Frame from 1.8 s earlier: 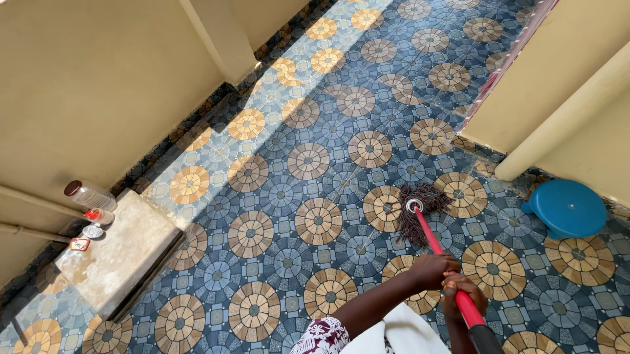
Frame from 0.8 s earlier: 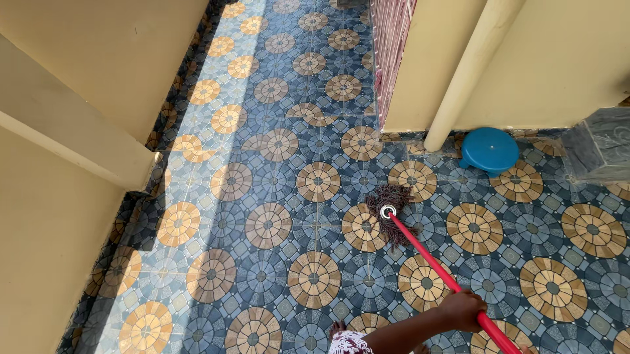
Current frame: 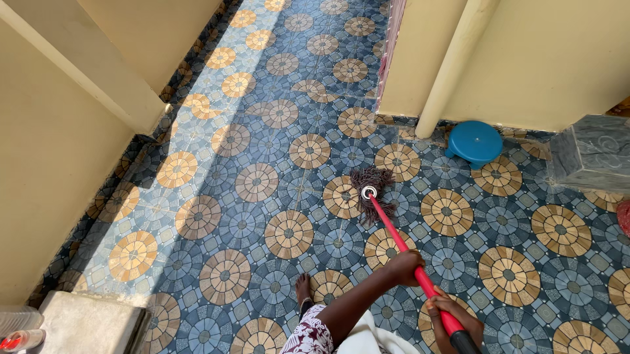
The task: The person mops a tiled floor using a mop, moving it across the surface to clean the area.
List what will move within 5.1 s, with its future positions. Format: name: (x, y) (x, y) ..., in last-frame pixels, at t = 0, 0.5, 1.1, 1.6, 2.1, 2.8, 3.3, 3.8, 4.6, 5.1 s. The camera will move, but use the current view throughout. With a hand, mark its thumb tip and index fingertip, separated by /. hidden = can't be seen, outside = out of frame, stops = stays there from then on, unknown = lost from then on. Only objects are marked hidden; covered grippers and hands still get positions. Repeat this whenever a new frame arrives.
string mop with red handle: (396, 235) (405, 226) (387, 171) (416, 191) (417, 209) (422, 216) (411, 209) (415, 210) (427, 219) (414, 203)
left hand: (425, 282)/(418, 272) (425, 265)/(420, 260) (396, 226)/(402, 208) (444, 238)/(439, 223) (433, 241)/(427, 234) (440, 253)/(436, 246) (435, 246)/(427, 240) (433, 246)/(430, 241) (453, 260)/(451, 253) (434, 238)/(434, 232)
right hand: (429, 302)/(430, 302) (438, 285)/(429, 288) (392, 240)/(392, 242) (454, 244)/(450, 244) (437, 255)/(439, 249) (451, 265)/(451, 258) (438, 265)/(437, 257) (441, 267)/(439, 258) (472, 273)/(470, 266) (434, 265)/(433, 255)

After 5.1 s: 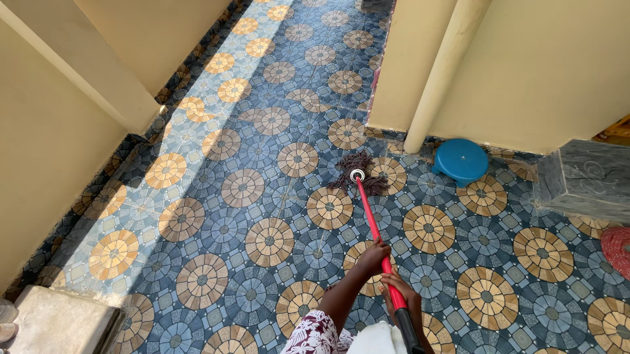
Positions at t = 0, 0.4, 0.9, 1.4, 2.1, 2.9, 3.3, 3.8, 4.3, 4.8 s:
string mop with red handle: (372, 223) (377, 245) (371, 219) (374, 226) (364, 231) (358, 209) (354, 203) (353, 184) (346, 206) (330, 183)
left hand: (391, 260)/(391, 254) (408, 291)/(400, 287) (393, 257)/(392, 251) (401, 259)/(393, 259) (381, 272)/(380, 263) (373, 250)/(374, 243) (371, 251)/(372, 242) (374, 229)/(370, 222) (382, 248)/(377, 244) (345, 217)/(348, 211)
right hand: (383, 288)/(383, 278) (403, 319)/(403, 319) (387, 282)/(388, 279) (390, 292)/(391, 290) (375, 302)/(376, 297) (364, 271)/(366, 265) (365, 262)/(366, 256) (367, 243)/(368, 238) (392, 258)/(392, 250) (340, 250)/(339, 241)

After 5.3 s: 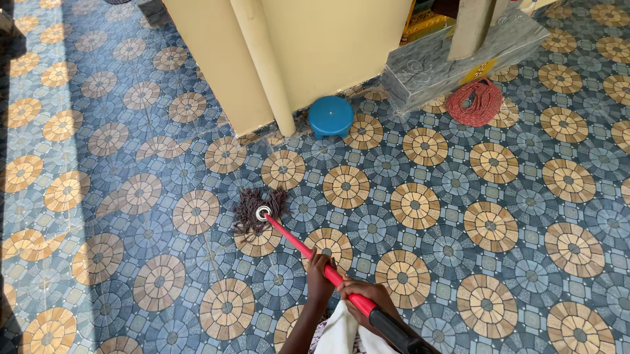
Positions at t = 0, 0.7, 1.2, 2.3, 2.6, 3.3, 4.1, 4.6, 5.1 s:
string mop with red handle: (296, 243) (328, 256) (312, 243) (314, 248) (306, 240) (298, 231) (292, 207) (325, 225) (323, 219)
left hand: (334, 262)/(331, 265) (361, 274)/(358, 274) (346, 266)/(344, 264) (363, 265)/(354, 268) (350, 255)/(344, 255) (345, 247)/(341, 243) (338, 224)/(334, 214) (367, 239)/(360, 238) (363, 240)/(352, 235)
right hand: (344, 302)/(344, 296) (386, 317)/(387, 312) (362, 305)/(363, 298) (378, 296)/(375, 287) (362, 283)/(361, 277) (343, 268)/(341, 262) (339, 243)/(336, 234) (374, 263)/(370, 256) (372, 273)/(366, 267)

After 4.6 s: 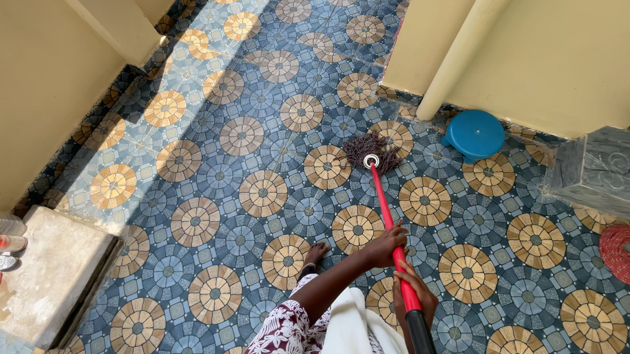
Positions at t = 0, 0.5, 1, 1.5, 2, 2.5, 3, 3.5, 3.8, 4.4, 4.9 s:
string mop with red handle: (385, 210) (388, 204) (390, 213) (396, 216) (380, 206) (396, 239) (373, 209) (368, 230) (360, 209) (402, 257) (402, 229)
left hand: (407, 255)/(402, 248) (403, 252)/(398, 238) (408, 259)/(404, 251) (408, 268)/(404, 263) (388, 249)/(387, 242) (425, 303)/(416, 291) (387, 254)/(386, 244) (387, 277)/(382, 269) (376, 247)/(373, 241) (418, 307)/(417, 294) (409, 266)/(409, 259)
right hand: (395, 280)/(397, 272) (385, 284)/(385, 274) (403, 289)/(406, 279) (411, 300)/(415, 291) (380, 282)/(383, 276) (433, 341)/(435, 330) (385, 286)/(388, 278) (387, 315)/(389, 305) (365, 288)/(363, 276) (412, 353)/(416, 340) (391, 309)/(396, 296)

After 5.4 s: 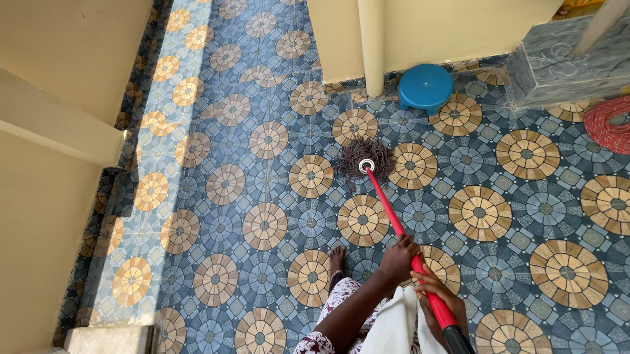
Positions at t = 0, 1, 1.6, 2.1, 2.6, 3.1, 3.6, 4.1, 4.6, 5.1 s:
string mop with red handle: (391, 215) (383, 188) (367, 178) (373, 154) (376, 172) (379, 172) (395, 220) (388, 210) (382, 222) (367, 193)
left hand: (419, 262)/(417, 249) (406, 245)/(404, 234) (386, 240)/(384, 231) (389, 205)/(393, 196) (402, 227)/(401, 216) (403, 216)/(404, 209) (425, 276)/(418, 264) (413, 259)/(408, 250) (410, 275)/(405, 265) (387, 232)/(385, 219)
right hand: (418, 295)/(415, 291) (412, 262)/(411, 257) (379, 257)/(383, 250) (382, 220)/(384, 213) (395, 244)/(400, 237) (389, 238)/(391, 231) (430, 304)/(432, 294) (411, 283)/(414, 275) (412, 299)/(415, 290) (380, 259)/(383, 249)

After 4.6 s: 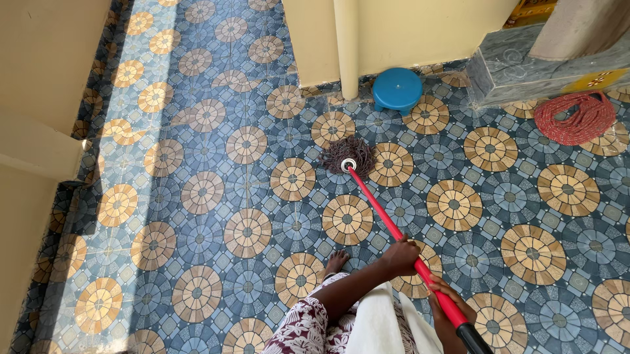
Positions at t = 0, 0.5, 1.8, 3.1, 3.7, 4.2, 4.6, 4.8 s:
string mop with red handle: (387, 220) (367, 193) (373, 205) (355, 178) (355, 160) (369, 207) (385, 218) (382, 221)
left hand: (418, 270)/(412, 260) (390, 230)/(386, 217) (400, 242)/(398, 232) (370, 204)/(372, 191) (373, 187)/(374, 176) (398, 242)/(396, 231) (412, 246)/(410, 234) (409, 248)/(406, 238)
right hand: (428, 292)/(430, 284) (390, 257)/(392, 247) (406, 266)/(409, 258) (370, 228)/(369, 218) (372, 209)/(372, 198) (410, 276)/(407, 261) (423, 279)/(420, 267) (421, 284)/(418, 271)

